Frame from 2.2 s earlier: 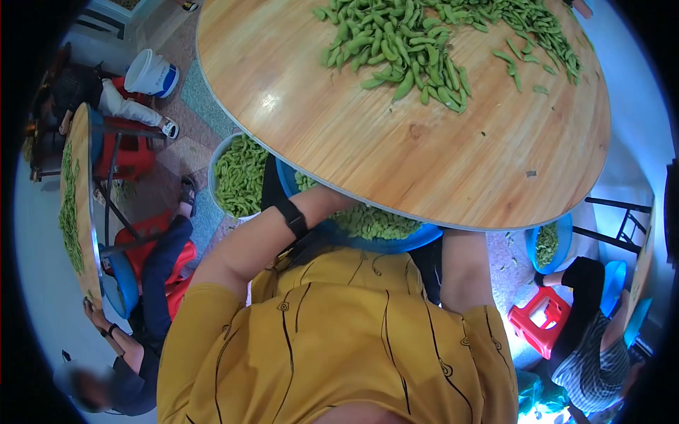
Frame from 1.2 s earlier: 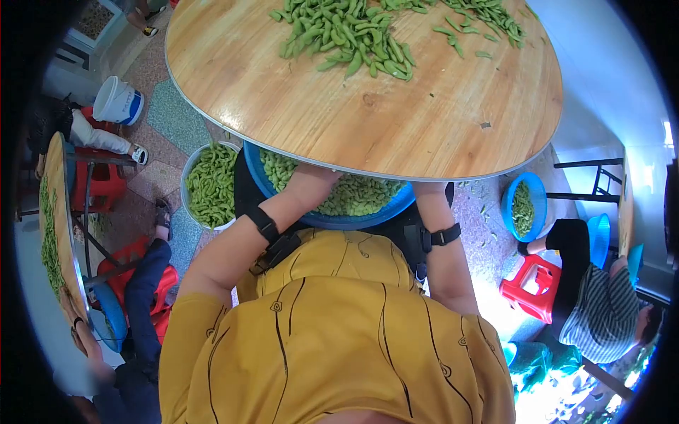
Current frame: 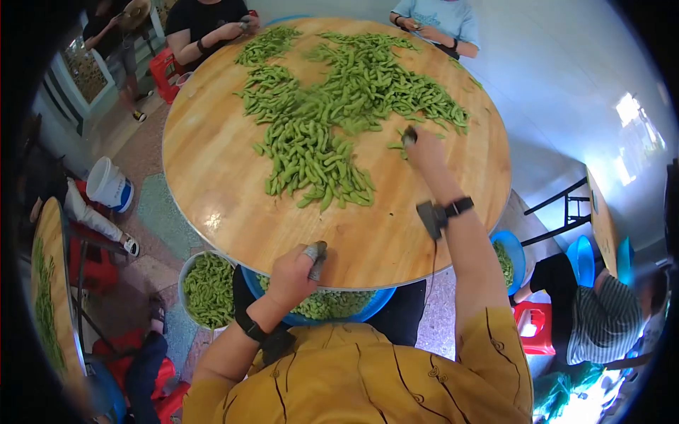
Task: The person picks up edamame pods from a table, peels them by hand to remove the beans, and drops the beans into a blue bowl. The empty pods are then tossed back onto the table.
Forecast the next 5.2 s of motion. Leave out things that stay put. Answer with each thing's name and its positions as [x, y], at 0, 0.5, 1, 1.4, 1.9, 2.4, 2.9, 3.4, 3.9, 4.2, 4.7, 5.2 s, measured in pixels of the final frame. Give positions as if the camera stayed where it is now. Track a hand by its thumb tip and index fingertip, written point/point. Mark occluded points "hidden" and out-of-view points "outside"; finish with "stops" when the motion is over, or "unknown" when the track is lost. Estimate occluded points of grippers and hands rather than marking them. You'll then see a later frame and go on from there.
green edamame pod: hidden [337, 233] [320, 277] [330, 282] [320, 292] [314, 292] [316, 304] [318, 309] [295, 303] hidden hidden hidden
green edamame pod: hidden hidden hidden hidden hidden hidden hidden hidden hidden hidden [362, 207] [339, 258]
small dark peeling knife: hidden hidden hidden [346, 288] [337, 295] [338, 303] hidden hidden hidden hidden hidden [358, 269]
left hand: [320, 261]/[322, 247] [324, 262]/[333, 251] [315, 282]/[317, 275] [329, 294]/[334, 291] [314, 303]/[317, 295] [312, 304]/[315, 301] [313, 316]/[315, 321] [308, 319]/[314, 322] [294, 307]/[300, 306] [218, 289]/[218, 273] [327, 249]/[333, 241] [332, 277]/[340, 271]
right hand: [406, 138]/[413, 131] [345, 235]/[347, 225] [355, 291]/[346, 272] [348, 299]/[333, 279] [334, 305]/[320, 290] [328, 304]/[315, 294] [333, 317]/[334, 304] [335, 314]/[339, 305] [344, 312]/[343, 303] [361, 227]/[364, 215] [362, 226]/[369, 216] [355, 281]/[348, 257]

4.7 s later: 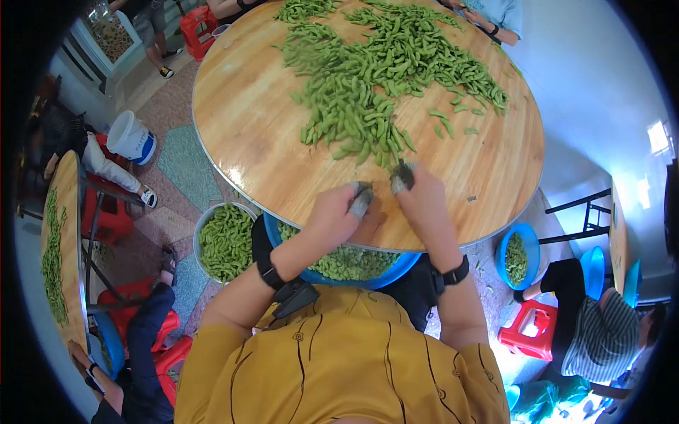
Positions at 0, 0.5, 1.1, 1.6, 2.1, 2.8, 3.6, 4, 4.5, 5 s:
green edamame pod: [401, 164] [373, 212] [356, 243] [352, 251] [359, 251] [343, 256] [327, 259] hidden hidden hidden
green edamame pod: hidden hidden hidden hidden hidden hidden hidden hidden [376, 213] [363, 218]
small dark peeling knife: hidden [392, 225] [375, 247] [371, 256] [377, 260] [369, 263] [360, 267] [377, 255] [401, 239] [384, 234]
left hand: [360, 203]/[367, 196] [363, 231]/[372, 226] [348, 256]/[347, 249] [339, 260]/[337, 254] [346, 258]/[346, 250] [325, 269]/[327, 266] [318, 262]/[321, 260] [253, 241]/[240, 234] [365, 228]/[375, 227] [355, 236]/[362, 230]
right hand: [399, 184]/[407, 175] [387, 237]/[383, 212] [370, 262]/[356, 239] [373, 274]/[354, 249] [375, 272]/[365, 249] [364, 278]/[368, 266] [358, 268]/[357, 255] [393, 144]/[399, 132] [391, 204]/[382, 194] [378, 244]/[368, 218]

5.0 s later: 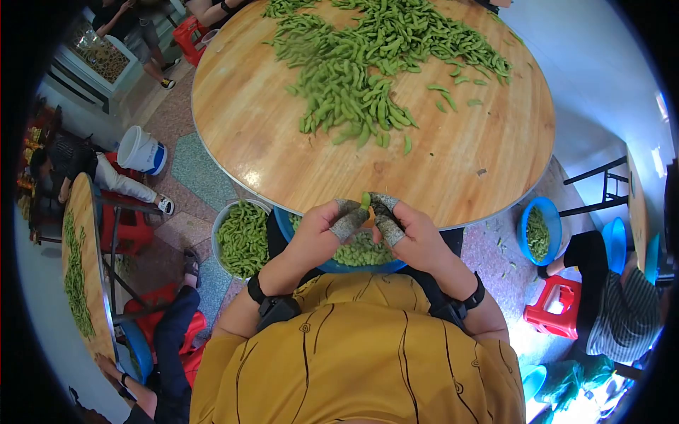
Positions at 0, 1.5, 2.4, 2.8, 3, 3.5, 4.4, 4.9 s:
green edamame pod: [365, 200] [361, 242] [350, 244] [325, 244] hidden hidden hidden hidden
green edamame pod: [407, 144] [407, 144] [407, 144] [407, 144] [407, 144] [365, 193] [364, 210] [361, 222]
small dark peeling knife: [387, 215] [372, 233] [375, 242] [362, 250] [365, 247] [372, 237] [387, 217] [383, 226]
left hand: [357, 220]/[366, 213] [346, 258]/[353, 256] [350, 260]/[350, 261] [325, 251]/[322, 251] [274, 245]/[264, 240] [365, 207]/[369, 206] [363, 220]/[365, 214] [363, 232]/[359, 226]
right hand: [382, 226]/[369, 200] [366, 247]/[369, 227] [356, 250]/[354, 247] [361, 249]/[363, 239] [388, 195]/[393, 185] [370, 193]/[368, 192] [384, 229]/[368, 207] [379, 241]/[362, 223]

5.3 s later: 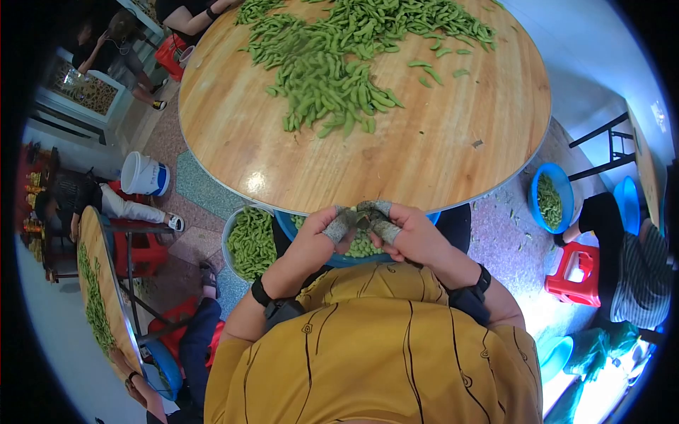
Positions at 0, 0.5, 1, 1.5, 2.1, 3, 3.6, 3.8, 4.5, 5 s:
green edamame pod: [355, 215] [356, 228] [357, 222] [360, 222] [357, 223] [328, 231] hidden hidden hidden hidden
green edamame pod: [365, 124] [365, 124] [365, 124] [365, 124] [365, 124] [365, 124] [349, 131] [330, 164] [342, 187] [345, 206]
small dark peeling knife: [380, 217] [374, 223] [378, 220] [389, 238] [376, 221] [364, 234] [367, 128] [364, 172] [364, 191] [365, 208]
left hand: [352, 223]/[353, 229] [349, 236]/[352, 237] [344, 232]/[347, 236] [349, 229]/[355, 236] [345, 222]/[351, 233] [325, 236]/[332, 233] [268, 219]/[268, 212] [323, 182]/[331, 172] [335, 201]/[335, 191] [338, 219]/[333, 206]
right hand: [381, 232]/[362, 216] [366, 234]/[363, 218] [369, 232]/[365, 223] [363, 225]/[361, 223] [360, 236]/[360, 225] [361, 239]/[359, 227] [353, 139]/[352, 123] [343, 183]/[342, 167] [363, 206]/[345, 182] [365, 227]/[344, 213]

